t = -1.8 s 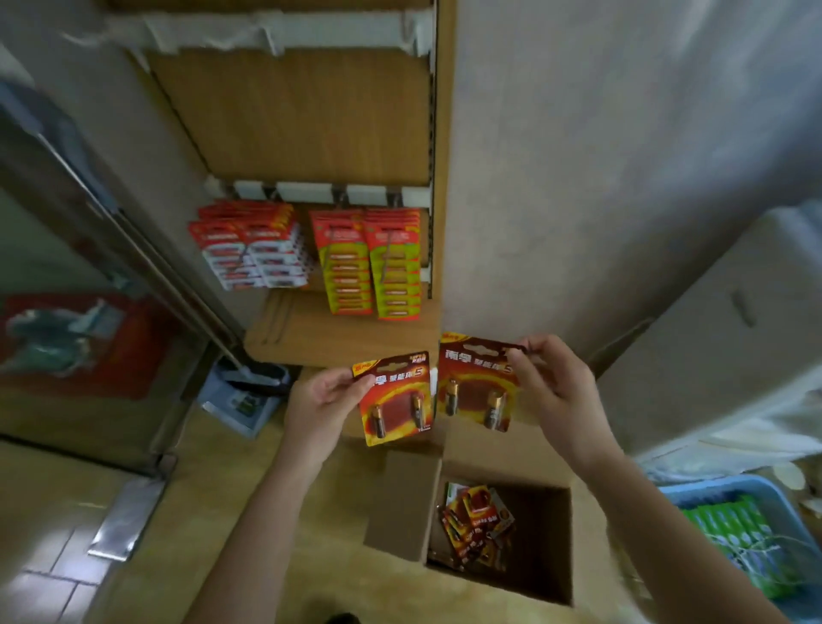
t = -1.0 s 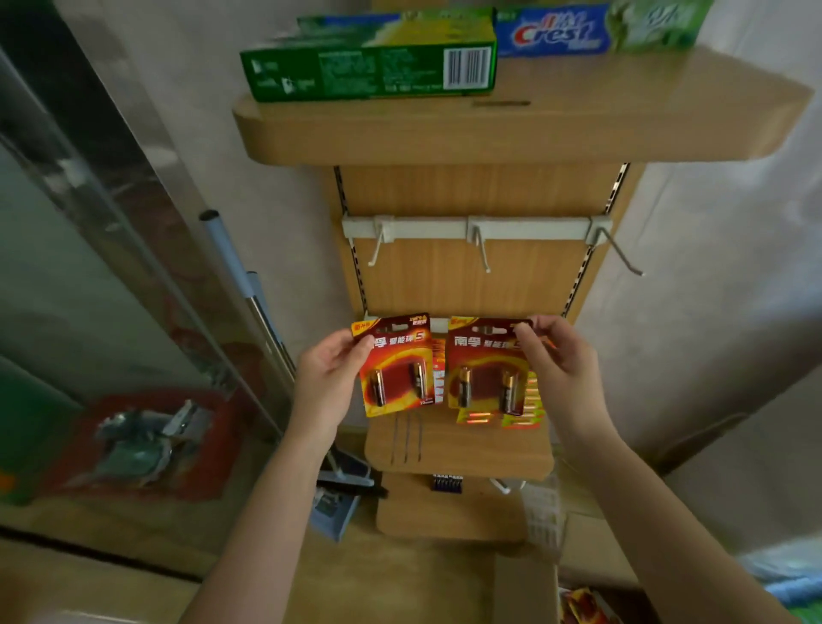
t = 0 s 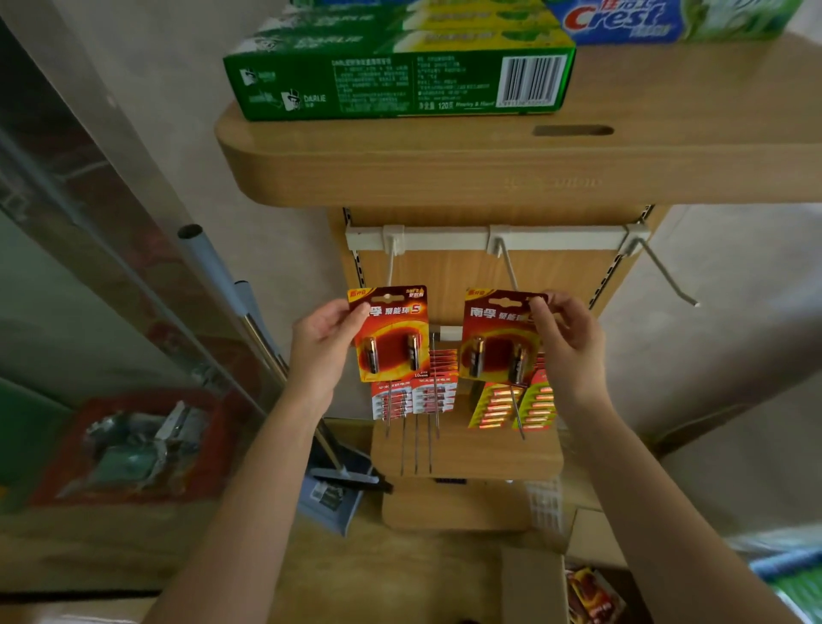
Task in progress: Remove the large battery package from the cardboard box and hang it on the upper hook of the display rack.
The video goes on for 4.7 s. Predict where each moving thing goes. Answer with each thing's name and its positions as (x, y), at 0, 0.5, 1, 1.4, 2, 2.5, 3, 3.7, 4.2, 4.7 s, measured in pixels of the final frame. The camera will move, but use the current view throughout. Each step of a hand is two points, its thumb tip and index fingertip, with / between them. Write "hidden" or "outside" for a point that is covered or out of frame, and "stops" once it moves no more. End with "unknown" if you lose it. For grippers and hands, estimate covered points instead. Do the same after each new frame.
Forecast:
red and yellow battery pack: (390, 333) (394, 322) (399, 297) (403, 270) (396, 265) stops
red and yellow battery pack: (501, 337) (508, 335) (503, 297) (495, 271) stops
red and yellow battery pack: hidden hidden hidden hidden hidden hidden outside (591, 589) (629, 598) (640, 615)
left hand: (366, 304)/(370, 303) (370, 290)/(374, 289) (378, 269)/(386, 271) (384, 243)/(388, 249) (432, 379)/(435, 373) (628, 551)/(629, 560) (642, 609)/(644, 615) (578, 584)/(580, 589) (573, 594)/(571, 583) (576, 610)/(581, 590)
right hand: (537, 298)/(533, 300) (541, 296)/(534, 301) (534, 269)/(532, 274) (523, 248)/(523, 253) (581, 407)/(571, 397) (747, 588)/(725, 578) outside (601, 600)/(606, 593) (630, 583)/(629, 583) (641, 610)/(636, 593)

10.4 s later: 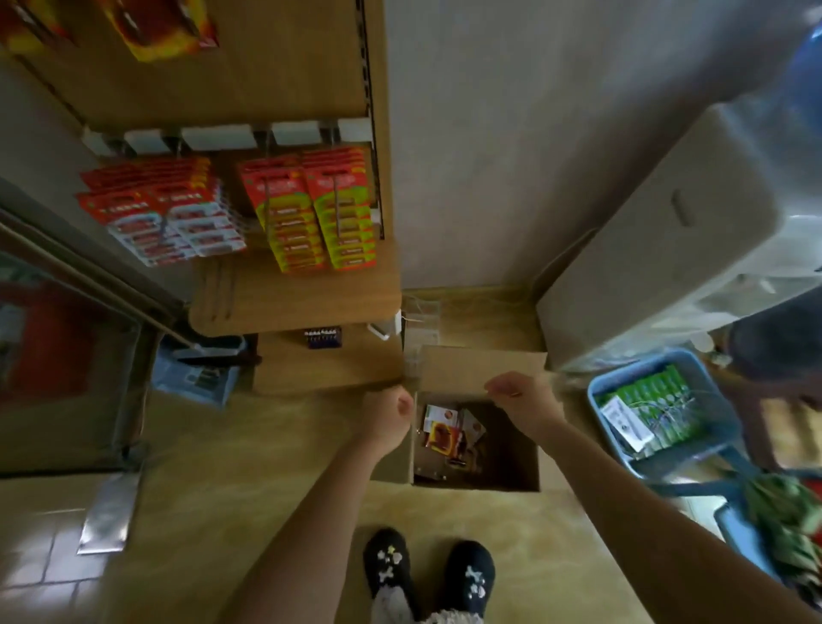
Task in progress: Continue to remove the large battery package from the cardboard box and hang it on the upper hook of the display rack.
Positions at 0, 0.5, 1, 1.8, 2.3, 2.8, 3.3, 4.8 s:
red and yellow battery pack: (443, 439) (443, 439) (443, 439) (435, 461) (440, 445) (425, 410) (239, 348) outside
red and yellow battery pack: (471, 427) (471, 427) (471, 427) (466, 436) (470, 430) (473, 408) (343, 319) (85, 35)
left hand: (410, 403)/(415, 406) (453, 421)/(454, 422) (448, 439)/(453, 420) (432, 452)/(444, 440) (444, 443)/(441, 433) (424, 411)/(418, 400) (222, 342)/(224, 335) outside
right hand: (492, 392)/(483, 387) (486, 429)/(482, 426) (482, 433)/(486, 427) (476, 445)/(470, 436) (475, 428)/(476, 426) (485, 395)/(485, 396) (349, 279)/(351, 286) outside

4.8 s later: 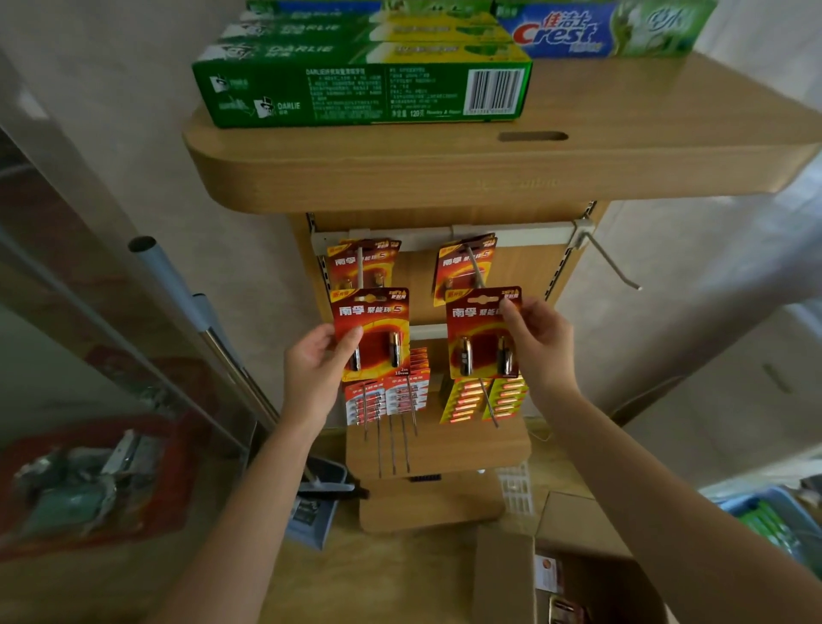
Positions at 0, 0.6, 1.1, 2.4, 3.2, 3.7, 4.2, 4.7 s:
red and yellow battery pack: (372, 333) (365, 331) (368, 314) (357, 332) (362, 280) stops
red and yellow battery pack: (484, 333) (488, 328) (476, 298) (465, 285) (465, 278) stops
left hand: (358, 329)/(359, 327) (349, 326)/(352, 326) (349, 308)/(351, 308) (341, 325)/(343, 324) (367, 339)/(347, 339) (579, 541)/(584, 544) (579, 592)/(581, 597) (548, 577)/(547, 556)
right hand: (507, 299)/(502, 305) (511, 296)/(505, 299) (495, 267)/(492, 275) (489, 257)/(486, 264) (556, 368)/(549, 357) (662, 540)/(648, 531) (644, 610)/(635, 608) (590, 620)/(589, 611)

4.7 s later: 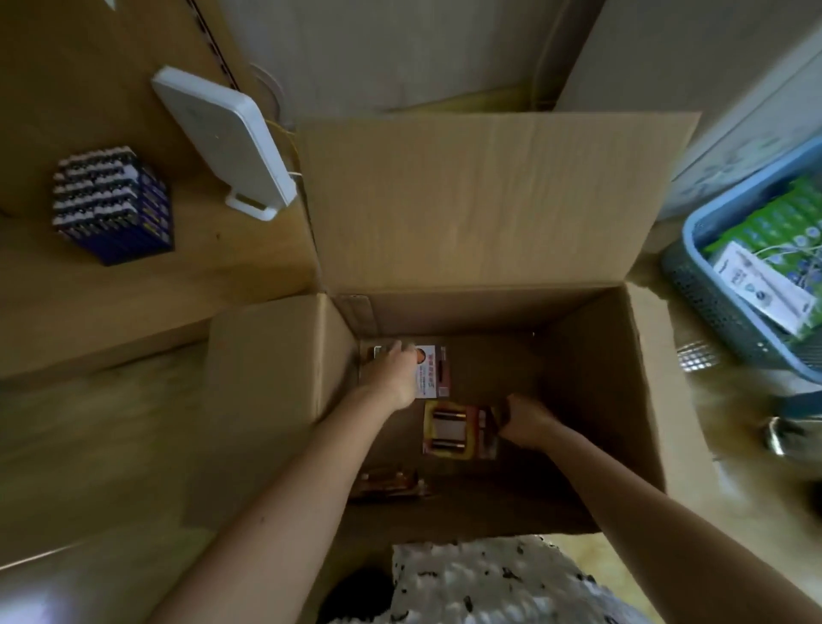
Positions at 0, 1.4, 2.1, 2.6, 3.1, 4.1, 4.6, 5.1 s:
red and yellow battery pack: (415, 371) (422, 381) (366, 329) hidden hidden hidden hidden hidden
red and yellow battery pack: (460, 431) (435, 454) (531, 388) hidden hidden hidden hidden hidden
left hand: (409, 377)/(411, 342) (411, 405)/(412, 361) (365, 347)/(355, 334) unknown
right hand: (494, 430)/(495, 414) (457, 462)/(461, 425) (561, 350)/(549, 341) unknown

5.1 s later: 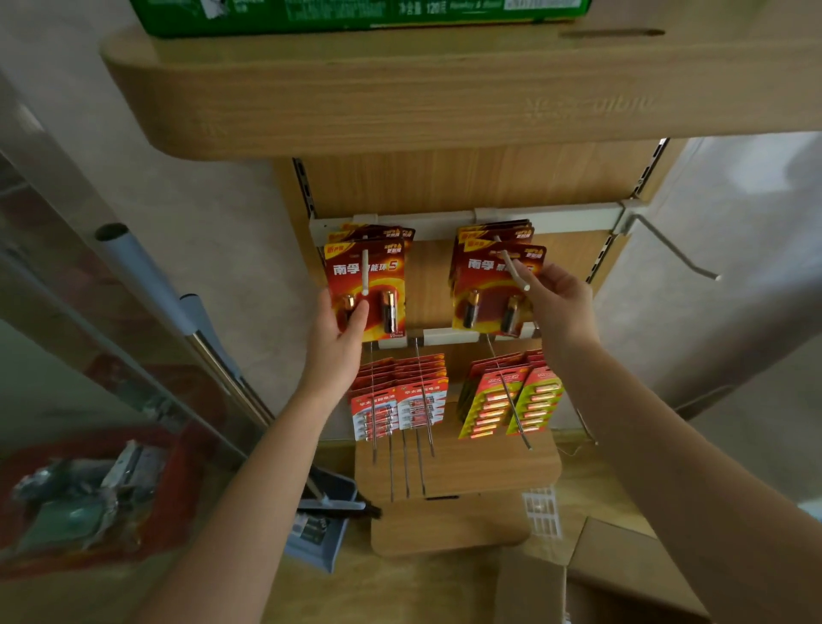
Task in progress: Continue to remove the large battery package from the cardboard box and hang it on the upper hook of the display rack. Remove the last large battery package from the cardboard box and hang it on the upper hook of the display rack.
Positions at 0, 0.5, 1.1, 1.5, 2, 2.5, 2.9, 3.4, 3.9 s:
red and yellow battery pack: outside outside outside outside outside outside outside outside (565, 610)
left hand: (367, 297)/(350, 275) (359, 354)/(337, 336) (615, 590)/(621, 586) outside (573, 608)/(567, 594) outside/(547, 597) outside/(549, 612) (575, 606)/(569, 602) (569, 615)/(564, 609)
right hand: (515, 258)/(510, 265) (561, 344)/(560, 332) (735, 619)/(721, 608) outside outside outside outside (613, 621)/(620, 604) outside/(603, 618)

